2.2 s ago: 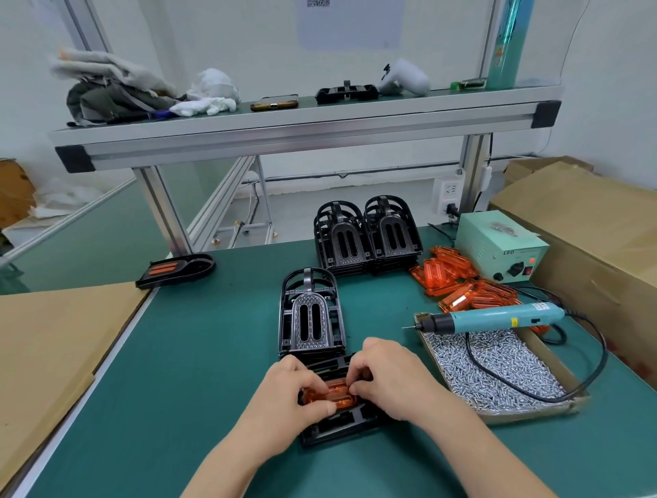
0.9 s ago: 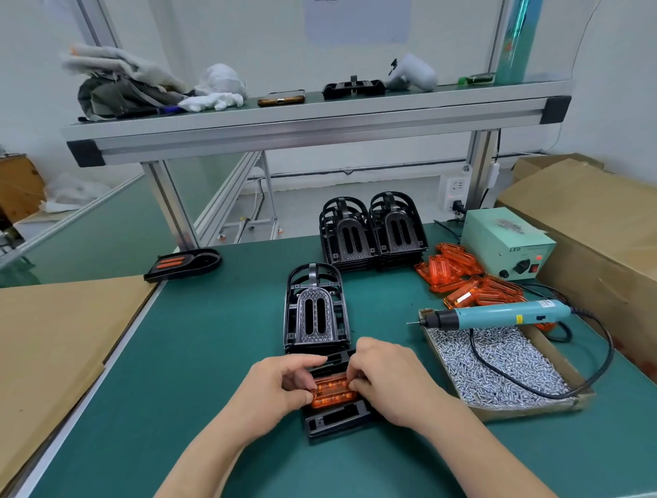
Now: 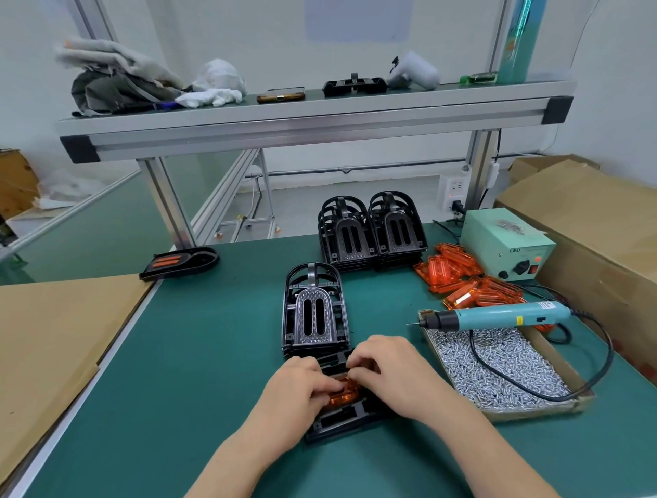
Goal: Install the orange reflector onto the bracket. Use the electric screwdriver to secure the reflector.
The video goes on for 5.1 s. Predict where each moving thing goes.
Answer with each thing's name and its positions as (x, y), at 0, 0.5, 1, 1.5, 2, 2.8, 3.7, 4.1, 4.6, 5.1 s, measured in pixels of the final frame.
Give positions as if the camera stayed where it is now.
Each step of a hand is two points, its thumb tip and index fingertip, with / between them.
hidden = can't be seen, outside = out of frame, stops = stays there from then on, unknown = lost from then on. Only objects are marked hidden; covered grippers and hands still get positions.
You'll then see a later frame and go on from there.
orange reflector: (340, 393) (348, 404) (356, 412) stops
teal electric screwdriver: (495, 316) (495, 316) (495, 316) (495, 316) (495, 316) (508, 313) (473, 293) (475, 294) (472, 296) (432, 299)
left hand: (332, 388)/(352, 376) (339, 393)/(360, 385) (360, 371)/(370, 363) (387, 357)/(395, 348) (369, 356)/(364, 370) (359, 365)/(361, 362) (373, 377)/(370, 371) (375, 380)/(367, 372) (365, 375)/(369, 375) (349, 426)/(336, 376)
right hand: (348, 367)/(348, 368) (446, 350)/(443, 346) (444, 333)/(447, 342) (382, 333)/(399, 360) (446, 305)/(446, 318) (490, 285)/(503, 292) (448, 260)/(462, 268) (445, 261)/(459, 271) (446, 262)/(460, 276) (396, 281)/(405, 288)

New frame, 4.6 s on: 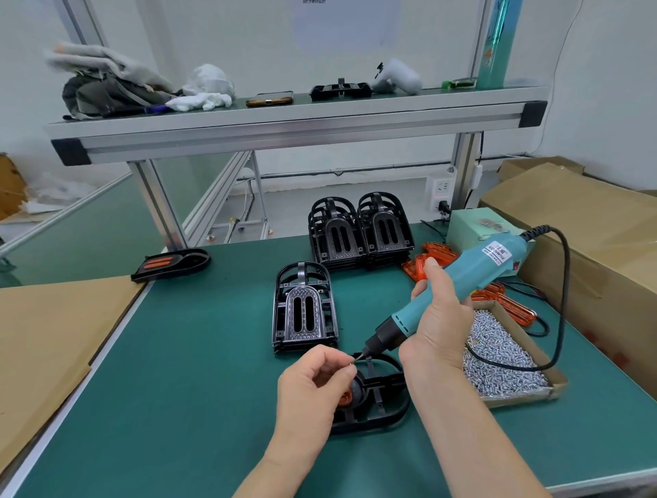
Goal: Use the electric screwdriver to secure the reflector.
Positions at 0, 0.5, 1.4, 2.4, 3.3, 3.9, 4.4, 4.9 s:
teal electric screwdriver: (450, 291) (410, 293) (383, 295) (512, 270) (505, 279) (452, 281) (443, 283) (434, 285)
left hand: (351, 369)/(354, 368) (336, 417)/(324, 371) (338, 421)/(327, 380) (453, 366)/(445, 361) (398, 351)/(397, 356) (357, 360)/(357, 366) (352, 363)/(351, 368) (350, 366)/(345, 371)
right hand: (426, 259)/(439, 272) (379, 277)/(387, 284) (350, 288)/(358, 298) (491, 240)/(498, 254) (494, 245)/(498, 262) (431, 248)/(440, 264) (424, 251)/(431, 265) (417, 255)/(426, 269)

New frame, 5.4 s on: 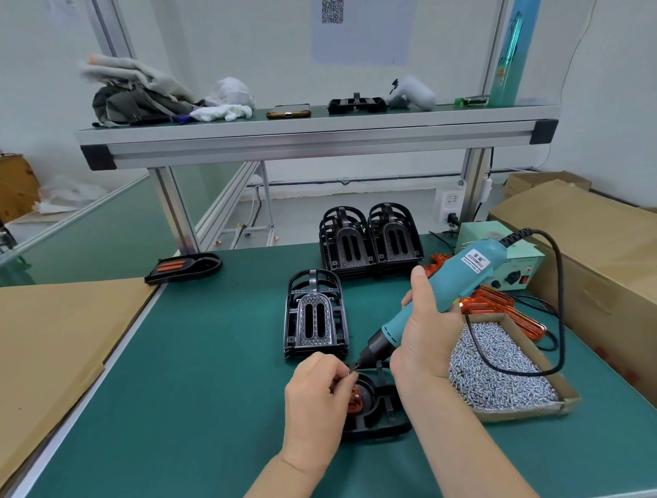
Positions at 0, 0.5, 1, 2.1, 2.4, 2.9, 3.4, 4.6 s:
black plastic bracket: (365, 404) (365, 404) (365, 404) (365, 404) (365, 404) (361, 402) (367, 395) (195, 291)
orange reflector: (353, 399) (353, 399) (353, 399) (353, 399) (353, 399) (342, 402) hidden (178, 290)
teal electric screwdriver: (434, 299) (400, 294) (356, 303) (361, 307) (372, 290) (475, 305) (484, 320) (478, 314)
left hand: (352, 377)/(343, 385) (340, 426)/(313, 361) (335, 440)/(294, 349) (338, 439)/(313, 362) (337, 438)/(312, 364) (361, 447)/(355, 390) (353, 424)/(365, 408) (177, 268)/(194, 260)
right hand: (418, 268)/(423, 288) (372, 268)/(383, 283) (324, 288)/(331, 302) (330, 295)/(337, 307) (340, 282)/(344, 293) (493, 280)/(478, 287) (501, 295)/(485, 301) (493, 289)/(478, 297)

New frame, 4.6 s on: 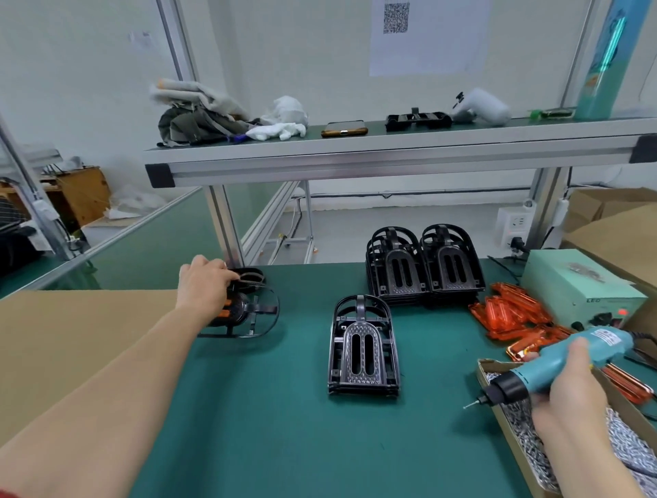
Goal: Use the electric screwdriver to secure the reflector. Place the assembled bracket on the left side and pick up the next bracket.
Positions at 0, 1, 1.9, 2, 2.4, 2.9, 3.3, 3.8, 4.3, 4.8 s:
black plastic bracket: (238, 308) (233, 289) (225, 286) (229, 286) (229, 294) stops
orange reflector: (223, 308) (221, 290) (217, 293) stops
teal electric screwdriver: (556, 361) (490, 322) (483, 324) (487, 324) (515, 336) (540, 360) (563, 372) (561, 375) (569, 383) (569, 383)
black plastic bracket: (363, 344) (363, 344) (363, 344) (363, 344) (363, 344) (354, 332) (393, 410) (391, 436) stops
left hand: (223, 282)/(239, 275) (213, 278)/(220, 281) (236, 306)/(228, 283) (244, 296)/(230, 275) (340, 338)/(322, 341) (327, 324)/(314, 333) (365, 402)/(372, 413) (382, 471)/(369, 472) (364, 466)/(372, 475) (356, 479)/(386, 457)
right hand: (578, 335)/(556, 341) (505, 302)/(488, 312) (501, 299)/(493, 314) (503, 300)/(496, 316) (530, 311)/(521, 323) (540, 331)/(537, 343) (558, 342)/(556, 355) (544, 367)/(599, 378) (544, 334)/(556, 311) (477, 316)/(477, 308)

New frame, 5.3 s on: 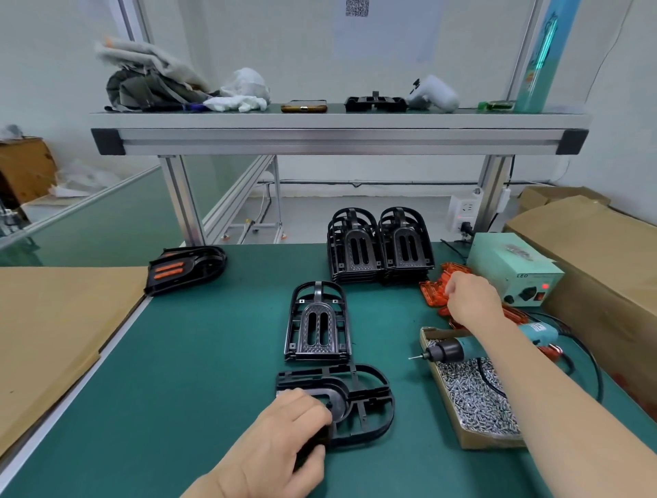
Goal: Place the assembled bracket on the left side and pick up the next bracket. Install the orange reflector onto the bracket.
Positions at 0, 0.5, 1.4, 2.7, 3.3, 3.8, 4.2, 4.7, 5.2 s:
black plastic bracket: (336, 405) (331, 415) (331, 415) (331, 415) (331, 415) (331, 415) (331, 415) (331, 415) (353, 420)
orange reflector: (448, 291) (406, 283) (336, 328) (310, 359) (317, 380) (302, 405) (306, 407) (315, 412) (331, 418)
left hand: (315, 442)/(325, 428) (312, 396)/(317, 391) (321, 343)/(323, 291) (318, 381)/(310, 340) (281, 367)/(284, 350) (277, 397)/(290, 394) (282, 400)/(291, 406) (296, 409)/(302, 411) (310, 410)/(316, 416)
right hand: (459, 294)/(450, 293) (417, 292)/(421, 277) (354, 337)/(353, 318) (345, 359)/(335, 354) (338, 367)/(337, 367) (317, 381)/(318, 379) (329, 384)/(326, 383) (329, 393)/(326, 394) (462, 365)/(457, 370)

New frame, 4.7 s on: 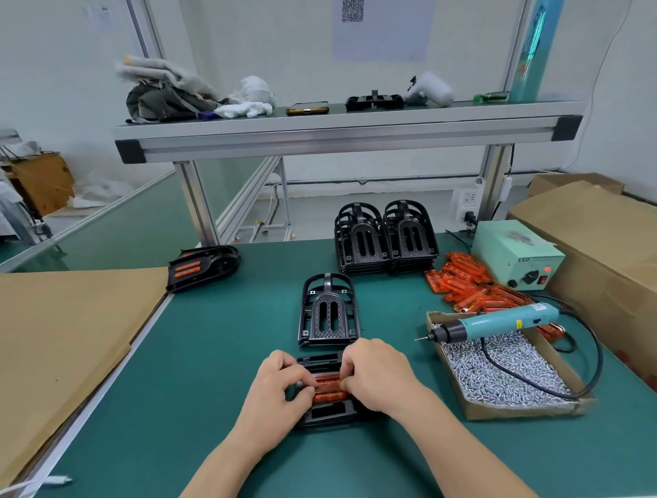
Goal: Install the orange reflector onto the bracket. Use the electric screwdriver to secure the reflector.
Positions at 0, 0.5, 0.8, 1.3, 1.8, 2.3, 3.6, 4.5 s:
teal electric screwdriver: (495, 322) (495, 322) (495, 322) (495, 322) (495, 322) (497, 322) (474, 290) (417, 299)
black plastic bracket: (347, 394) (364, 395) (368, 397) stops
orange reflector: (328, 388) (343, 393) (347, 394) (355, 395) stops
small silver screw: hidden hidden hidden hidden hidden (362, 347) (371, 363) hidden
left hand: (311, 389)/(317, 390) (325, 389)/(330, 394) (330, 392)/(334, 390) (378, 365)/(385, 347) (373, 352)/(382, 357) (360, 352)/(365, 348) (370, 369)/(370, 369) (352, 417)/(337, 365)
right hand: (341, 374)/(339, 375) (465, 345)/(461, 349) (470, 365)/(461, 369) (412, 335)/(416, 356) (450, 300)/(443, 329) (496, 301)/(501, 312) (447, 260)/(460, 265) (384, 285)/(391, 293)

